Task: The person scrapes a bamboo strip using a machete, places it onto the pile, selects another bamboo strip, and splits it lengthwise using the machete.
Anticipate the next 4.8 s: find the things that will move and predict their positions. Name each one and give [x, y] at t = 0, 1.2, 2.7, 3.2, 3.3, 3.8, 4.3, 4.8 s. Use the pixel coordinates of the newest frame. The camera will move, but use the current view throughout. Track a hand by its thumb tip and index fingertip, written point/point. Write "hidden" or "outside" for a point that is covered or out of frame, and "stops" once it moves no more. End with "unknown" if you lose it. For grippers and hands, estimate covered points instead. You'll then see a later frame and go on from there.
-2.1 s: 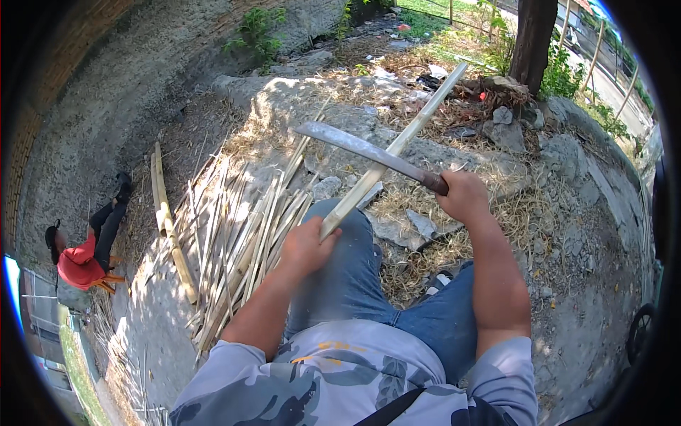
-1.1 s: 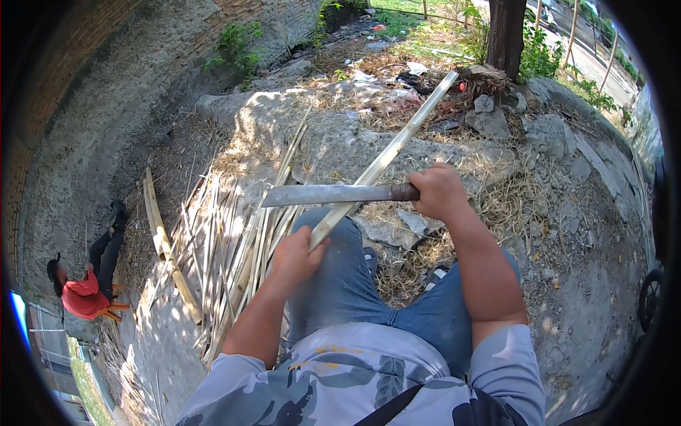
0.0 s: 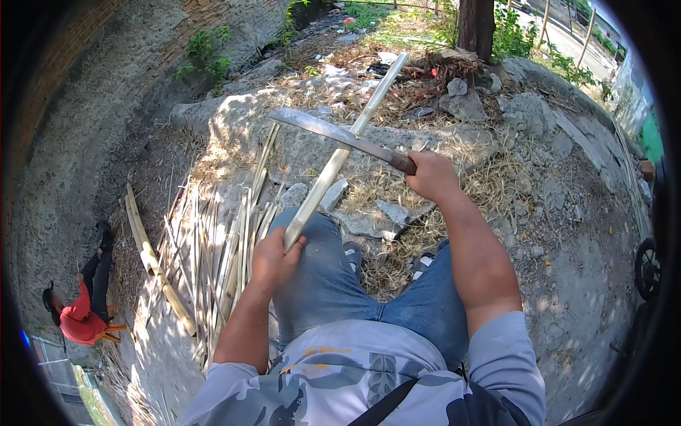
machete with a brown handle: [356, 143] [323, 202] [319, 198] [319, 209] [319, 210] [355, 142] [344, 155] [327, 180]
long pale bamboo strip: [340, 154] [340, 149] [332, 153] [335, 144] [335, 155] [341, 156] [340, 168] [337, 166]
left hand: [304, 239]/[290, 242] [302, 237]/[290, 239] [301, 236]/[287, 239] [302, 235]/[288, 231] [303, 235]/[288, 233] [305, 236]/[287, 244] [293, 269]/[279, 265] [291, 272]/[281, 270]
right hand: [410, 173]/[412, 166] [389, 197]/[389, 187] [386, 203]/[387, 195] [381, 196]/[377, 187] [381, 203]/[379, 194] [408, 174]/[413, 166] [405, 179]/[408, 172] [398, 178]/[396, 170]

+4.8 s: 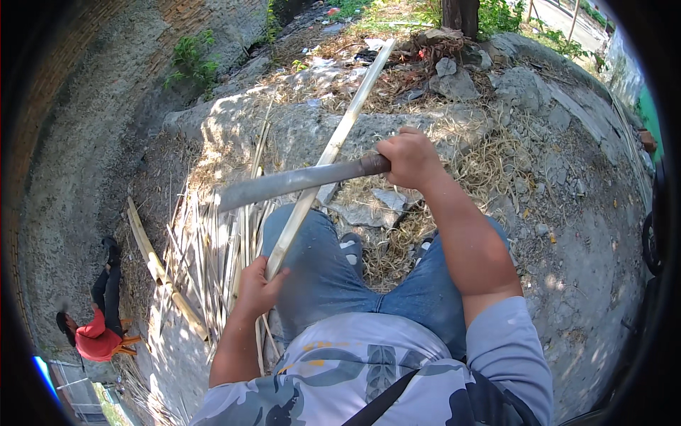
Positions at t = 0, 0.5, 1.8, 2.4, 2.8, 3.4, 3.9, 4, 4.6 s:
machete with a brown handle: [317, 176] [305, 186] [326, 144] [333, 152] [339, 138] [335, 135] [338, 137] [327, 140] [333, 137]
long pale bamboo strip: [326, 160] [319, 153] [319, 157] [328, 161] [327, 163] [326, 162] [318, 159] [310, 159] [306, 164]
left hand: [289, 270]/[279, 269] [296, 266]/[288, 264] [293, 269]/[286, 262] [296, 272]/[286, 267] [296, 272]/[287, 268] [295, 271]/[287, 267] [277, 275]/[268, 274] [276, 276]/[267, 275] [271, 285]/[263, 283]
right hand: [388, 167]/[386, 159] [379, 181]/[379, 170] [386, 167]/[392, 155] [390, 166]/[392, 155] [393, 161]/[398, 153] [391, 161]/[395, 152] [397, 156]/[399, 147] [391, 160]/[393, 149] [395, 155]/[399, 146]

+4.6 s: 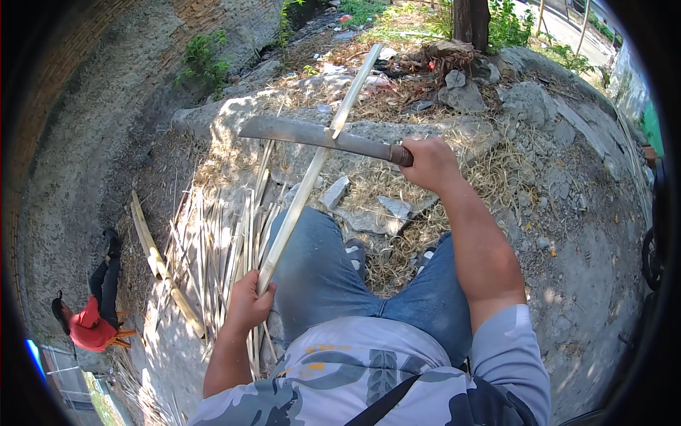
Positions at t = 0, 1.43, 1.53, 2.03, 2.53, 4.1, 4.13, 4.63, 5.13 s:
machete with a brown handle: [343, 142] [344, 143] [346, 141] [335, 153] [322, 196] [345, 133] [345, 132] [329, 189] [338, 149]
long pale bamboo strip: [315, 167] [329, 179] [328, 177] [323, 178] [327, 174] [315, 178] [314, 178] [327, 180] [320, 184]
left hand: [273, 285]/[266, 283] [283, 292]/[275, 288] [284, 292]/[276, 290] [279, 287]/[268, 282] [287, 278]/[279, 283] [276, 286]/[269, 290] [276, 285]/[269, 290] [273, 285]/[265, 289] [274, 291]/[267, 294]
right hand: [402, 162]/[407, 154] [407, 167]/[409, 156] [409, 165]/[412, 155] [402, 166]/[403, 157] [385, 190]/[386, 181] [397, 168]/[400, 158] [394, 169]/[397, 159] [391, 180]/[389, 170] [399, 175]/[399, 165]

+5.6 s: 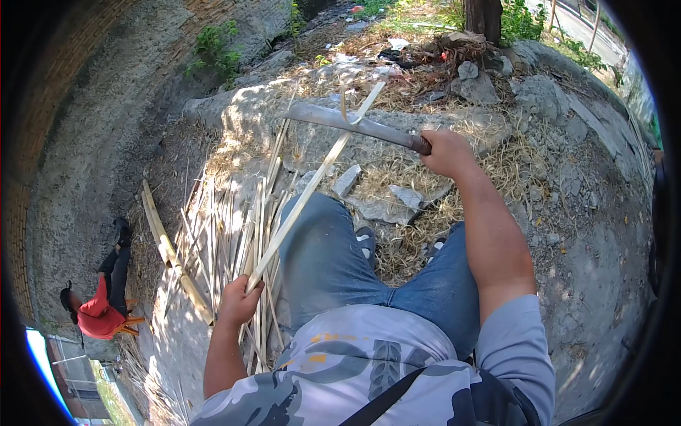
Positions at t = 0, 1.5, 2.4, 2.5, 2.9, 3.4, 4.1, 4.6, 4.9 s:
machete with a brown handle: [371, 129] [362, 135] [393, 106] [396, 109] [341, 162] [406, 91] [385, 104] [320, 196] [369, 112]
long pale bamboo strip: [316, 180] [323, 178] [330, 189] [329, 190] [328, 179] [329, 192] [324, 172] [320, 144] [330, 164]
left hand: [262, 285]/[256, 288] [265, 290]/[260, 292] [262, 298]/[256, 298] [263, 295]/[256, 296] [274, 288]/[267, 292] [264, 297]/[259, 297] [270, 279]/[260, 285] [284, 261]/[275, 270] [281, 275]/[271, 281]
right hand: [426, 156]/[425, 147] [422, 152]/[423, 143] [435, 147]/[437, 138] [436, 147]/[438, 139] [404, 169]/[404, 160] [443, 144]/[445, 134] [426, 149]/[429, 139] [386, 182]/[383, 173] [422, 152]/[422, 143]

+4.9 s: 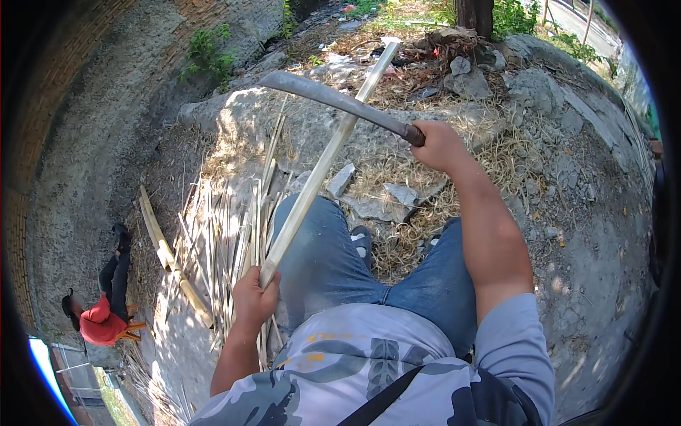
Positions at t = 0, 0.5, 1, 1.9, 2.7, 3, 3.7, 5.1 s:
machete with a brown handle: [362, 110] [319, 199] [332, 153] [317, 196] [314, 202] [365, 118] [362, 114] [337, 158]
long pale bamboo strip: [325, 162] [333, 166] [327, 165] [321, 160] [328, 164] [319, 172] [317, 175] [323, 171]
left hand: [277, 274]/[268, 280] [283, 274]/[273, 279] [285, 273]/[273, 278] [283, 265]/[272, 270] [281, 271]/[269, 275] [263, 278]/[251, 279] [258, 281]/[248, 285] [275, 277]/[265, 280]
right hand: [416, 148]/[416, 139] [383, 182]/[378, 172] [398, 166]/[398, 156] [380, 183]/[376, 173] [374, 188]/[370, 179] [419, 149]/[419, 140] [416, 146]/[417, 137] [398, 170]/[397, 160]

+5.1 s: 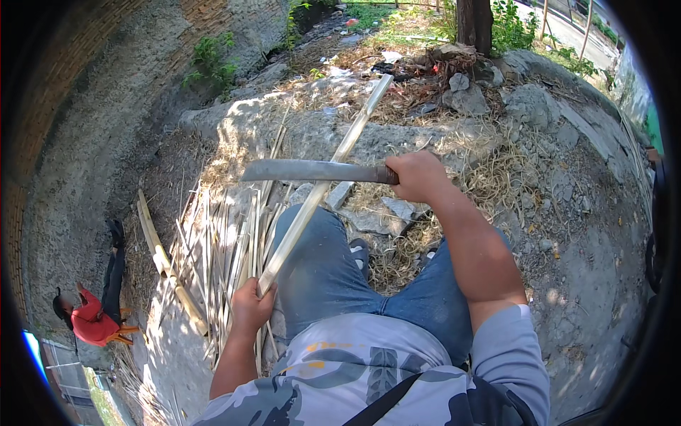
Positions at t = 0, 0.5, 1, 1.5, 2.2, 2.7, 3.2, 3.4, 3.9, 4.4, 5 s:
machete with a brown handle: [338, 171] [383, 119] [352, 135] [374, 116] [353, 140] [381, 120] [351, 147] [325, 206] [374, 128] [329, 201] [451, 112]
long pale bamboo strip: [323, 184] [329, 184] [323, 181] [324, 190] [329, 189] [323, 196] [321, 194] [327, 189] [305, 201] [316, 190] [259, 167]
left hand: [274, 286]/[263, 290] [266, 284]/[255, 288] [271, 285]/[259, 290] [261, 288]/[250, 290] [270, 286]/[257, 292] [254, 294]/[239, 300] [261, 292]/[250, 298] [265, 284]/[252, 291] [247, 300]/[237, 304] [261, 289]/[250, 294] [240, 284]/[233, 291]
right hand: [397, 184]/[396, 175] [430, 160]/[430, 152] [404, 177]/[406, 168] [418, 166]/[418, 156] [400, 178]/[406, 168] [423, 161]/[425, 152] [408, 174]/[409, 165] [382, 198]/[380, 189] [411, 172]/[412, 164] [391, 193]/[387, 184] [436, 145]/[440, 150]

